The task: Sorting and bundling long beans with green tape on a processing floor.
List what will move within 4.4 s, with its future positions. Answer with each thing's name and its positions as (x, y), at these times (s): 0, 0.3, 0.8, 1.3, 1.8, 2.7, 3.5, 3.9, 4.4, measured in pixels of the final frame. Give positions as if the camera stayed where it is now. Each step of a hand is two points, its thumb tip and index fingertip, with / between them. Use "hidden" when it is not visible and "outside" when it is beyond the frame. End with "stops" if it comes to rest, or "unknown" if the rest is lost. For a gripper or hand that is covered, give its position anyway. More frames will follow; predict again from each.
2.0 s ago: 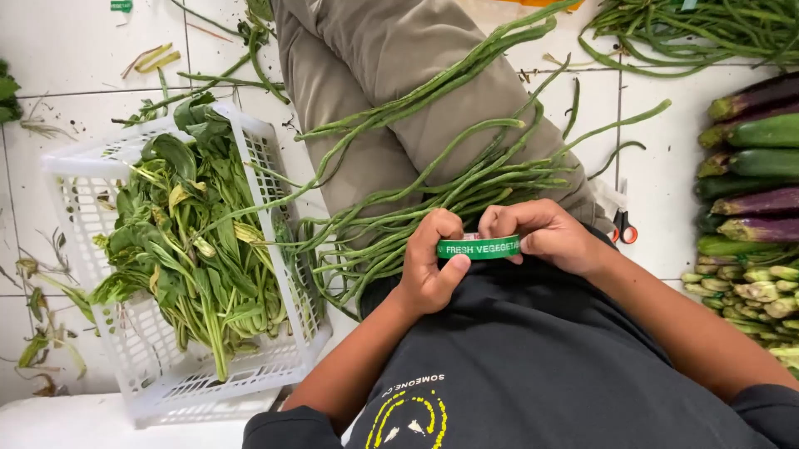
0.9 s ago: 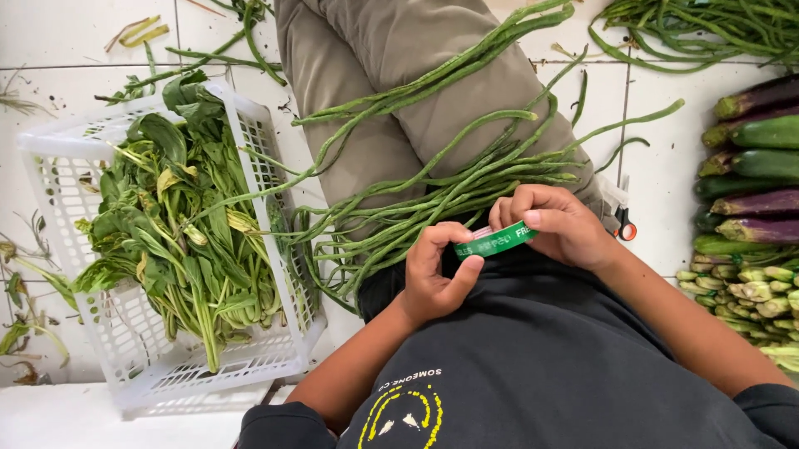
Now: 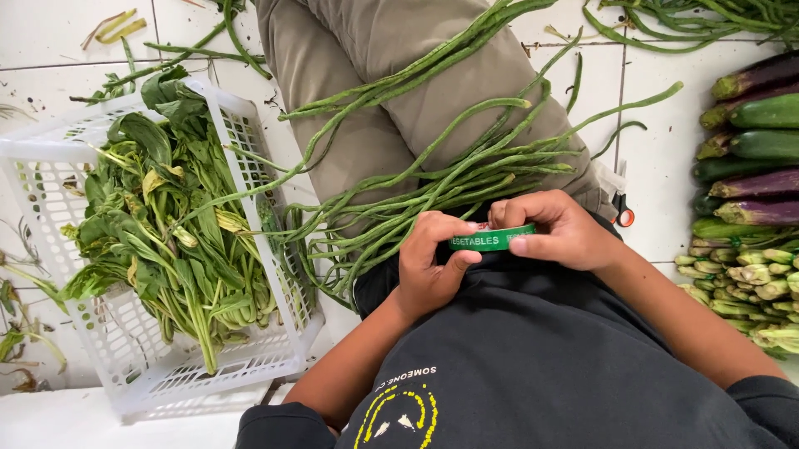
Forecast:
green printed tape roll: (492, 238) (499, 238) (496, 239) (495, 239) (492, 241) (496, 259) (497, 261) (493, 255) (488, 254)
left hand: (479, 253)/(472, 225) (477, 247)/(469, 225) (474, 243)/(470, 225) (477, 244)/(472, 225) (471, 249)/(463, 226) (507, 275)/(504, 244) (508, 271)/(496, 242) (507, 268)/(493, 232) (485, 263)/(476, 244)
right hand: (510, 248)/(522, 248) (534, 250)/(528, 249) (524, 263)/(543, 258) (532, 259)/(546, 260) (544, 260)/(537, 271) (539, 268)/(526, 278) (540, 267)/(529, 278) (529, 264)/(533, 278) (497, 270)/(537, 271)

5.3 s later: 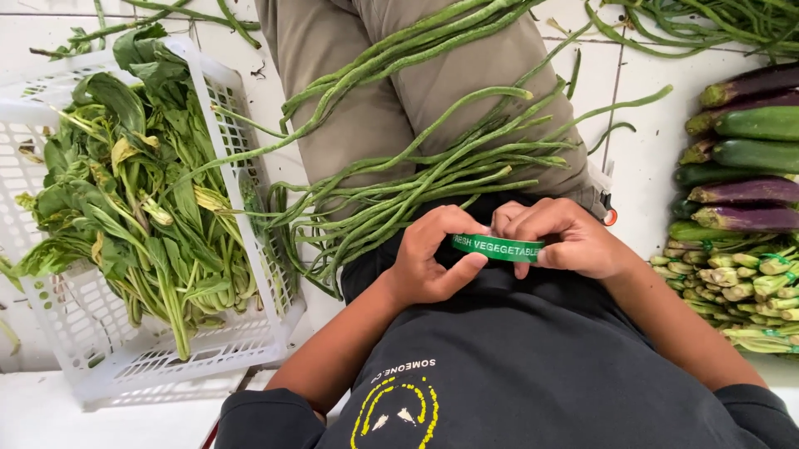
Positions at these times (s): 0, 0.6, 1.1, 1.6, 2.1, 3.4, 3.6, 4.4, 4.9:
green printed tape roll: (497, 247) (496, 246) (495, 246) (495, 249) (497, 244) (501, 198) (496, 189) (487, 198) (477, 192)
left hand: (487, 258)/(488, 228) (502, 259)/(503, 226) (490, 254)/(497, 224) (500, 256)/(510, 228) (499, 253)/(503, 222) (491, 243)/(482, 215) (477, 224)/(477, 197) (459, 210)/(452, 211) (454, 210)/(447, 200)
right hand: (534, 264)/(518, 279) (532, 262)/(530, 277) (530, 264)/(516, 278) (518, 266)/(533, 280) (517, 267)/(539, 275) (502, 245)/(485, 236) (491, 242)/(473, 211) (478, 246)/(476, 233) (473, 238)/(475, 230)

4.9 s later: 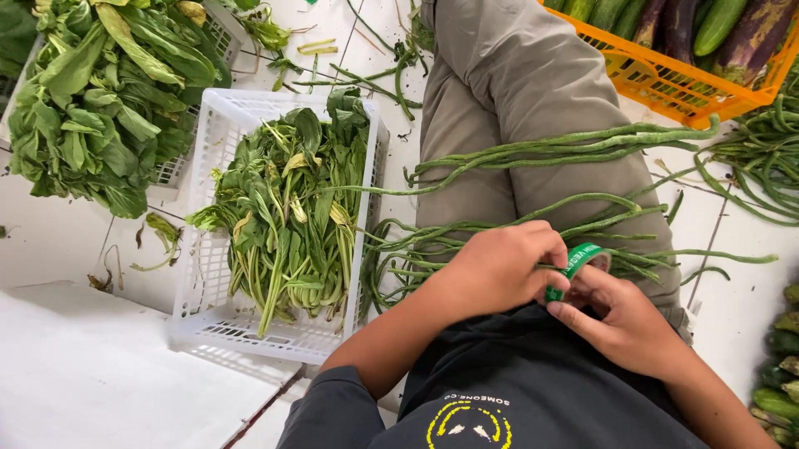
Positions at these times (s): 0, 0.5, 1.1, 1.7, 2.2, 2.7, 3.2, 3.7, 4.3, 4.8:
green printed tape roll: (577, 272) (566, 285) (587, 315) (584, 324) (583, 321) (587, 327) (599, 327) (603, 354) (601, 307) (584, 315)
black and orange scissors: (711, 340) (711, 340) (711, 340) (711, 340) (711, 340) (711, 340) (695, 341) (692, 353) outside (655, 275)
left hand: (555, 277)/(551, 267) (559, 280)/(563, 266) (567, 292)/(557, 291) (567, 297)/(554, 297) (558, 294)/(563, 290) (549, 299)/(577, 296) (547, 316)/(572, 307) (534, 349)/(532, 349) (542, 302)/(554, 294) (562, 315)/(561, 309)
right hand: (559, 316)/(563, 309) (569, 305)/(549, 274) outside outside (583, 312)/(574, 274) (590, 305)/(586, 288) (678, 353)/(702, 349) (676, 365)/(695, 360) (789, 312)/outside (617, 304)/(628, 266)

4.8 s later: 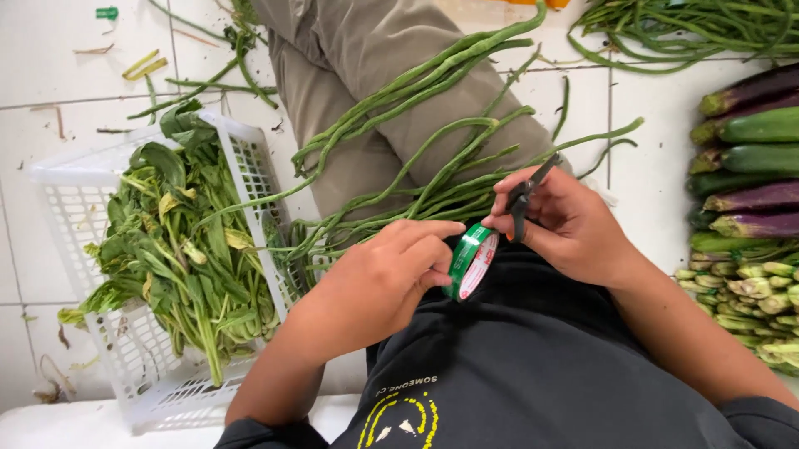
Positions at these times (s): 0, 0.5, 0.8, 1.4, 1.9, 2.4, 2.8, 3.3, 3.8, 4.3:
green printed tape roll: (471, 261) (453, 274) (457, 254) (460, 258) (463, 258) (460, 256) (460, 257) (449, 248) (454, 249) (466, 250)
black and orange scissors: (527, 190) (484, 176) (480, 170) (545, 228) (527, 266) (520, 264) (520, 262) (642, 150) (620, 227) hidden
small piece of green tape: hidden hidden hidden hidden hidden hidden hidden (431, 218) (441, 219) (469, 233)
left hand: (441, 277)/(436, 272) (460, 260)/(459, 264) (451, 240)/(447, 250) (452, 275)/(458, 264) (455, 265)/(458, 256) (455, 260)/(456, 259) (456, 258)/(454, 257) (426, 245)/(415, 227) (455, 258)/(425, 225) (473, 265)/(453, 238)
right hand: (506, 230)/(502, 189) (471, 208)/(463, 177) (467, 200)/(460, 163) (565, 250)/(560, 214) (570, 301)/(549, 251) (563, 300)/(540, 249) (562, 288)/(545, 252) (655, 182)/(671, 179) (618, 234)/(614, 219) (489, 240)/(488, 211)

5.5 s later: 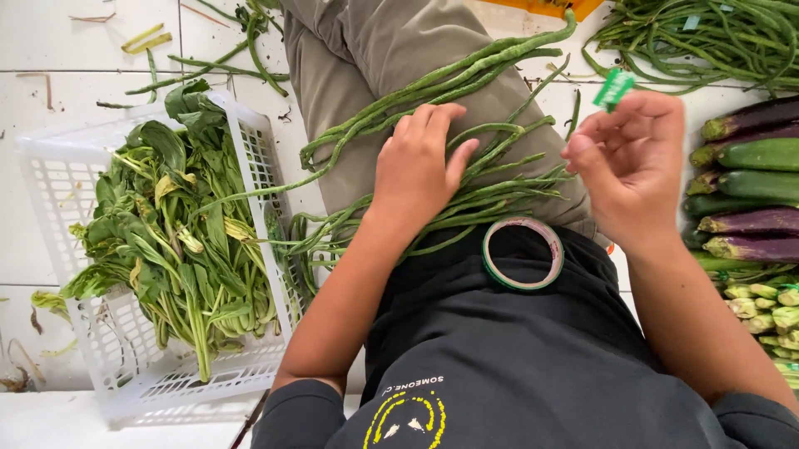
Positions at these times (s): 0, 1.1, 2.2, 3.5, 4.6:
small piece of green tape: (613, 87) (551, 51) (600, 6) hidden outside
left hand: (469, 145)/(458, 112) (446, 111)/(445, 105) (493, 126)/(504, 108) (427, 178)/(426, 167) (457, 184)/(455, 153)
right hand: (577, 146)/(622, 111) (554, 131)/(565, 50) (541, 103)/(615, 25) (641, 149)/(647, 115) (667, 87)/(751, 5)

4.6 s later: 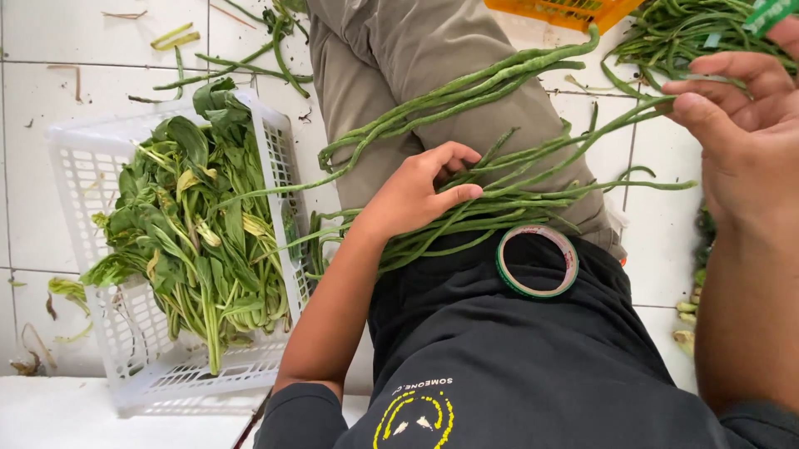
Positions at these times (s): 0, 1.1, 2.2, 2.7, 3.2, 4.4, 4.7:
small piece of green tape: (770, 14) (559, 122) (499, 115) (550, 88) (465, 160) (515, 188) (525, 186)
loose bunch of long beans: (464, 205) (464, 205) (460, 211) (451, 216) (451, 215) (451, 215) (444, 215)
single long bean: hidden hidden (479, 187) (259, 161) (205, 245) (428, 238) (429, 255)
left hand: (475, 194)/(475, 163) (469, 150)/(472, 131) (478, 190)/(488, 172) (228, 192)/(266, 187) outside/(26, 357) (429, 235)/(448, 250) (432, 245)/(448, 258)
right hand: (691, 106)/(779, 28) (540, 159)/(567, 115) (497, 189)/(505, 121) (533, 164)/(559, 98) (505, 206)/(481, 159) (526, 226)/(532, 188) (528, 227)/(534, 199)

